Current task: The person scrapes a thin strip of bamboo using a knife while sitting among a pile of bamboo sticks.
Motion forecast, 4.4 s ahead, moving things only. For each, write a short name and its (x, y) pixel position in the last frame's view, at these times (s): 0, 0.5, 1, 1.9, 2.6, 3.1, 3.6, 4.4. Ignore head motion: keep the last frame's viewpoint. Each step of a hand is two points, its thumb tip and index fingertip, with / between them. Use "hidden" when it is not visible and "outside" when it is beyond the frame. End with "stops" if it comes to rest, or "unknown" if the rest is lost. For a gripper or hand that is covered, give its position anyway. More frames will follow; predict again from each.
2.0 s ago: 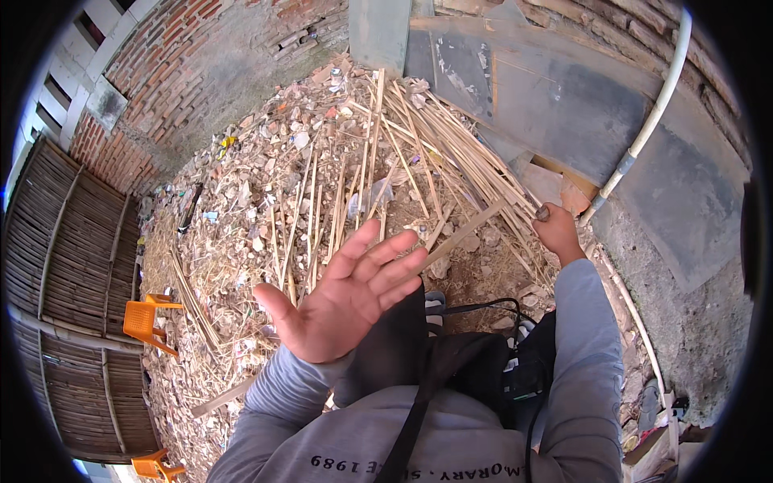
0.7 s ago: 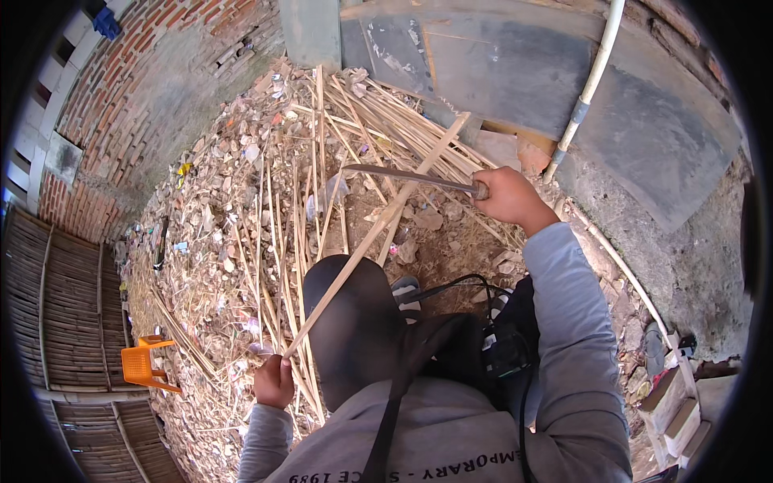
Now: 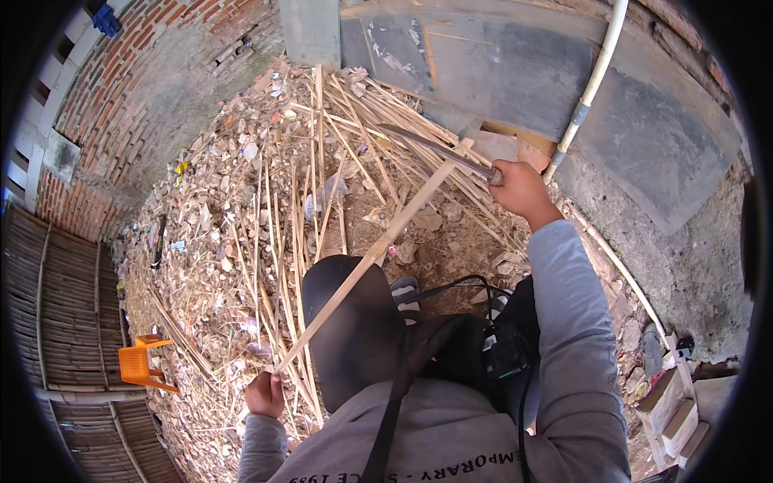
long machete-like knife: (440, 149) (410, 173) (411, 189) (424, 169) (488, 125) (485, 147) (373, 228) (422, 168)
thin flat bamboo strip: (376, 251) (373, 246) (380, 254) (379, 246) (386, 237) (370, 229) (386, 239) (393, 237)
left hand: (277, 373)/(275, 383) (279, 376)/(280, 387) (281, 377)/(279, 386) (282, 374)/(279, 381) (293, 372)/(288, 383) (305, 369)/(310, 379) (305, 363)/(306, 370) (309, 355)/(304, 367)
right hand: (492, 187)/(490, 172) (483, 190)/(479, 175) (485, 192)/(483, 176) (493, 186)/(489, 170) (508, 169)/(515, 158) (488, 171)/(494, 156) (450, 230)/(441, 215) (461, 207)/(458, 190)

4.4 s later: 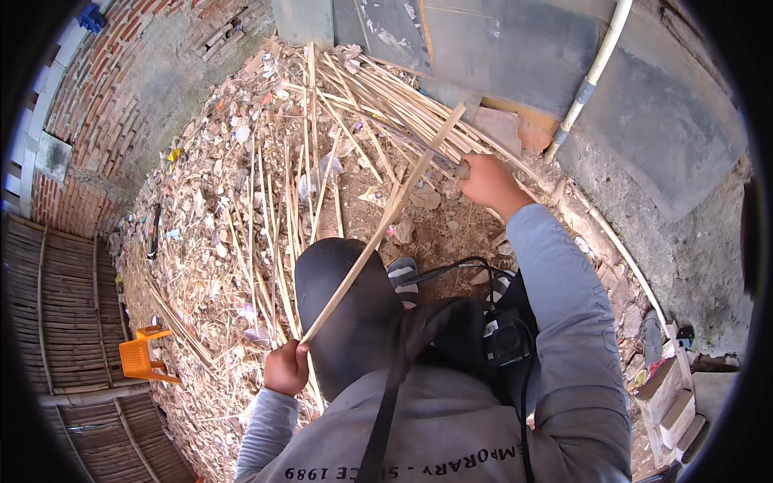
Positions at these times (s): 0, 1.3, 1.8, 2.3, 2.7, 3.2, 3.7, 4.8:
long machete-like knife: (417, 145) (369, 170) (363, 187) (412, 142) (425, 135) (378, 172) (357, 205) (383, 142)
thin flat bamboo strip: (388, 217) (384, 212) (382, 207) (384, 209) (385, 206) (378, 197) stops
left hand: (305, 343)/(301, 356) (315, 340)/(305, 345) stops
right hand: (459, 186)/(455, 168) (444, 198)/(438, 179) (443, 194)/(437, 180) (455, 183)/(456, 171) (463, 174)/(466, 161) (452, 187)/(452, 169) (433, 213)/(433, 196) (439, 193)/(441, 178)

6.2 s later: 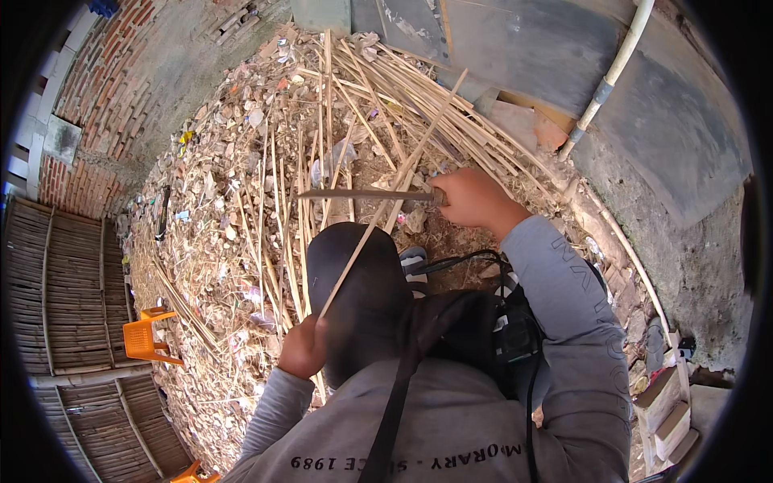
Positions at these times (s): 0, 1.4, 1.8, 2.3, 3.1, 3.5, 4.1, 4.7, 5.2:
long machete-like knife: (370, 194) (386, 174) (394, 171) (375, 186) (360, 215) (384, 167) (379, 176) (379, 195) (378, 184)
thin flat bamboo strip: (385, 203) (391, 202) (394, 200) (392, 200) (387, 201) (394, 193) (382, 200) (387, 221) (385, 213)
left hand: (322, 323)/(321, 331) (326, 315)/(320, 331) (328, 314)/(323, 327) (328, 315)/(321, 329) (326, 317)/(320, 329) (328, 319)/(318, 328) (320, 338)/(314, 350) (312, 350)/(305, 358) (314, 340)/(306, 345)
right hand: (444, 212)/(437, 197) (452, 203)/(448, 191) (461, 200)/(459, 190) (456, 206)/(452, 199) (448, 205)/(442, 193) (460, 197)/(458, 182) (452, 199)/(451, 187) (453, 216)/(451, 203) (454, 205)/(452, 197)

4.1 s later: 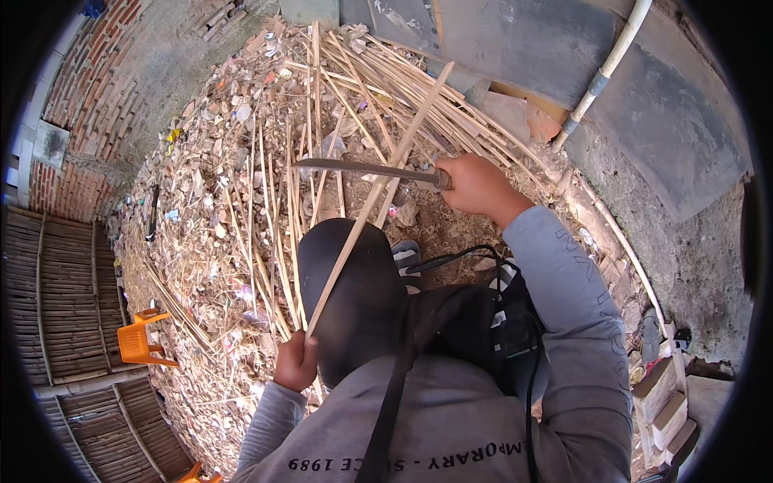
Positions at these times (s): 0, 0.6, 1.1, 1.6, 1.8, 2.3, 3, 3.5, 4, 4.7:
long machete-like knife: (371, 169) (371, 188) (370, 177) (364, 197) (362, 190) (370, 181) (358, 191) (376, 158) (382, 163) (395, 149)
thin flat bamboo strip: (374, 193) (379, 214) (378, 206) (383, 223) (384, 215) (387, 205) (375, 197) (371, 188) (374, 200) (382, 199)
left hand: (314, 336)/(309, 348) (306, 348)/(300, 357) (308, 338)/(300, 343) (308, 323)/(299, 317) (312, 321)/(301, 328) (313, 320)/(302, 334) (304, 321)/(302, 337) (306, 316)/(304, 318) (304, 322)/(301, 337) (305, 315)/(299, 329)
right hand: (446, 191)/(445, 179) (448, 209)/(445, 196) (448, 198)/(446, 189) (444, 207)/(437, 193) (445, 209)/(434, 192) (452, 201)/(444, 185) (447, 195)/(445, 181) (455, 186)/(451, 172) (459, 193)/(452, 177) (460, 187)/(462, 177)

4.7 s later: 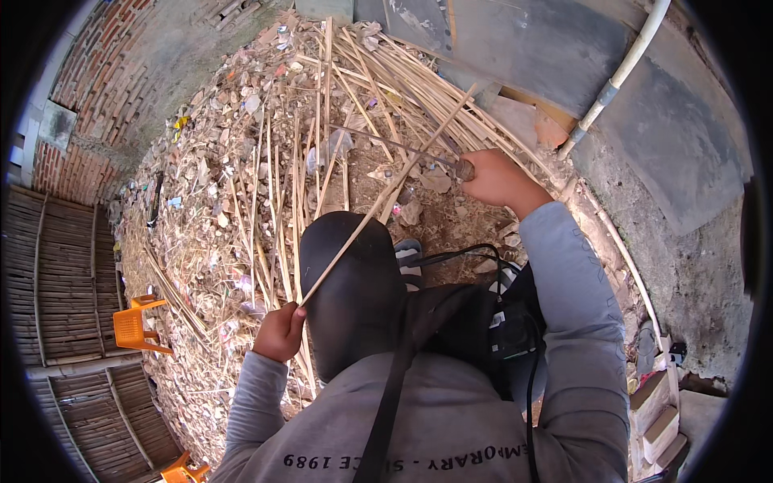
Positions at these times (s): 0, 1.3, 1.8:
long machete-like knife: (399, 146) (408, 139) (385, 155)

